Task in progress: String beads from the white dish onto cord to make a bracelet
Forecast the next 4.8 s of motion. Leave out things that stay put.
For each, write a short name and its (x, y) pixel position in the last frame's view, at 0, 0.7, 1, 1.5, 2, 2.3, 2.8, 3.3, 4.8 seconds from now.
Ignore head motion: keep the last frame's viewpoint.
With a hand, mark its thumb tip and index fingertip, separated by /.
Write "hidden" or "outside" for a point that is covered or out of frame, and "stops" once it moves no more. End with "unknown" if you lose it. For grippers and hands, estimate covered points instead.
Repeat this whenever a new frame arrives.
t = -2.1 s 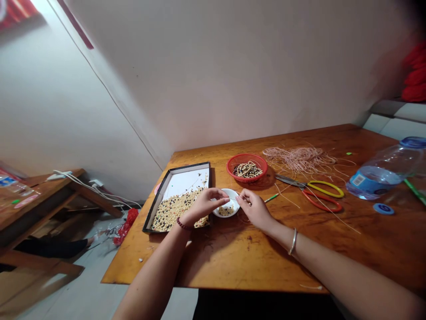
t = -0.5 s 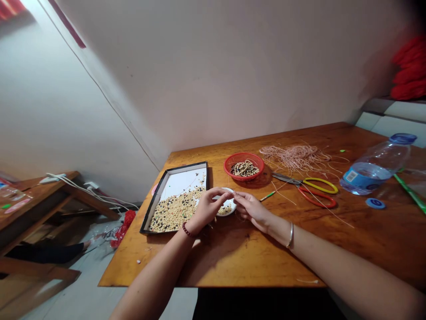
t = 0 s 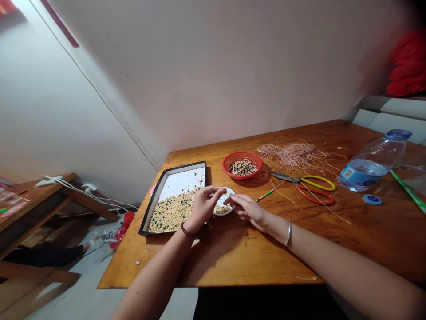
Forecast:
pink cord strung with beads: (228, 196) (233, 197) (236, 198) (236, 199) (234, 198) (234, 198) (236, 196) (236, 197) (228, 192)
left hand: (224, 190)/(225, 192) (232, 198)/(231, 205) (236, 201)/(234, 208) (236, 202)/(235, 205) (233, 202)/(231, 203) (230, 201)/(228, 203) (227, 199)/(228, 200) (227, 199)/(229, 197) (226, 189)/(224, 194)
right hand: (229, 195)/(225, 203) (235, 188)/(232, 192) (237, 186)/(233, 190) (234, 189)/(230, 193) (234, 189)/(231, 194) (235, 188)/(232, 193) (240, 183)/(242, 193) (242, 183)/(244, 192) (230, 192)/(231, 203)

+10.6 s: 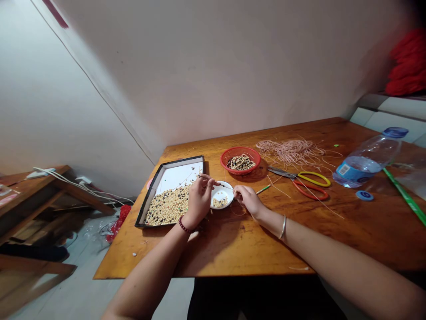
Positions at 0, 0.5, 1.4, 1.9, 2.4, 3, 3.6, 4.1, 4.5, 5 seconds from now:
pink cord strung with beads: (222, 186) (228, 192) (224, 188) (225, 188) (225, 187) (224, 187) (226, 191) (225, 190) stops
left hand: (214, 180)/(213, 183) (220, 185)/(220, 189) (221, 185)/(220, 188) (220, 184)/(220, 188) (220, 184)/(221, 187) (216, 182)/(217, 185) (221, 185)/(221, 190) (222, 185)/(221, 189) (219, 183)/(219, 188) (214, 180)/(214, 184)
right hand: (236, 189)/(236, 196) (240, 181)/(233, 186) (228, 191)/(230, 195) (228, 187)/(232, 196) (230, 187)/(233, 196) (233, 187)/(235, 195) (234, 186)/(227, 192) (228, 189)/(227, 197) (232, 189)/(234, 199) (237, 189)/(238, 199)

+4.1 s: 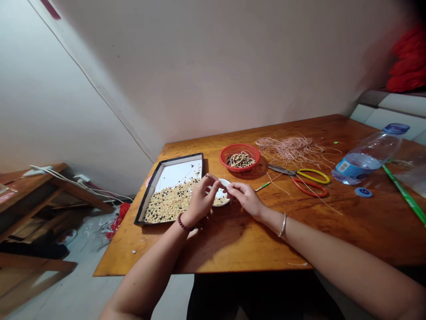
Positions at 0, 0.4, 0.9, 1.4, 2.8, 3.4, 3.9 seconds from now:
left hand: (221, 183)/(221, 187) (218, 181)/(219, 186) (214, 178)/(214, 181) (223, 184)/(223, 188) (216, 181)/(217, 185) (208, 174)/(209, 181) (211, 177)/(211, 183)
right hand: (227, 187)/(226, 195) (231, 187)/(233, 196) (236, 186)/(237, 197) (231, 185)/(226, 192) (230, 189)/(228, 195) (231, 185)/(231, 194) (226, 188)/(223, 195)

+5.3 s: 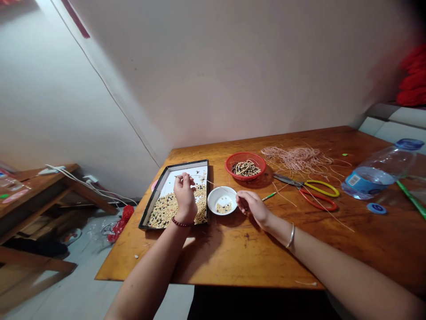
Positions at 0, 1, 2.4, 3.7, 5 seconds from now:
pink cord strung with beads: (226, 191) (231, 191) (243, 211) (243, 212) (245, 209)
left hand: (187, 173)/(190, 179) (178, 174)/(181, 176) (231, 197)/(230, 196) (226, 189)/(224, 191) (219, 183)/(217, 188)
right hand: (238, 193)/(238, 203) (240, 188)/(243, 198) (240, 186)/(238, 193) (241, 187)/(238, 200) (248, 184)/(237, 187)

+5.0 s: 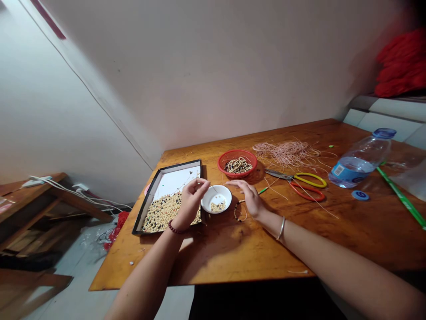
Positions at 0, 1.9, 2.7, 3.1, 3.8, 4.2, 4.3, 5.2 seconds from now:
right hand: (239, 182)/(229, 186) (226, 190)/(228, 198) (232, 185)/(227, 196) (228, 190)/(228, 197) (225, 192)/(228, 201) (230, 189)/(235, 199) (230, 189)/(236, 199) (234, 188)/(240, 196)

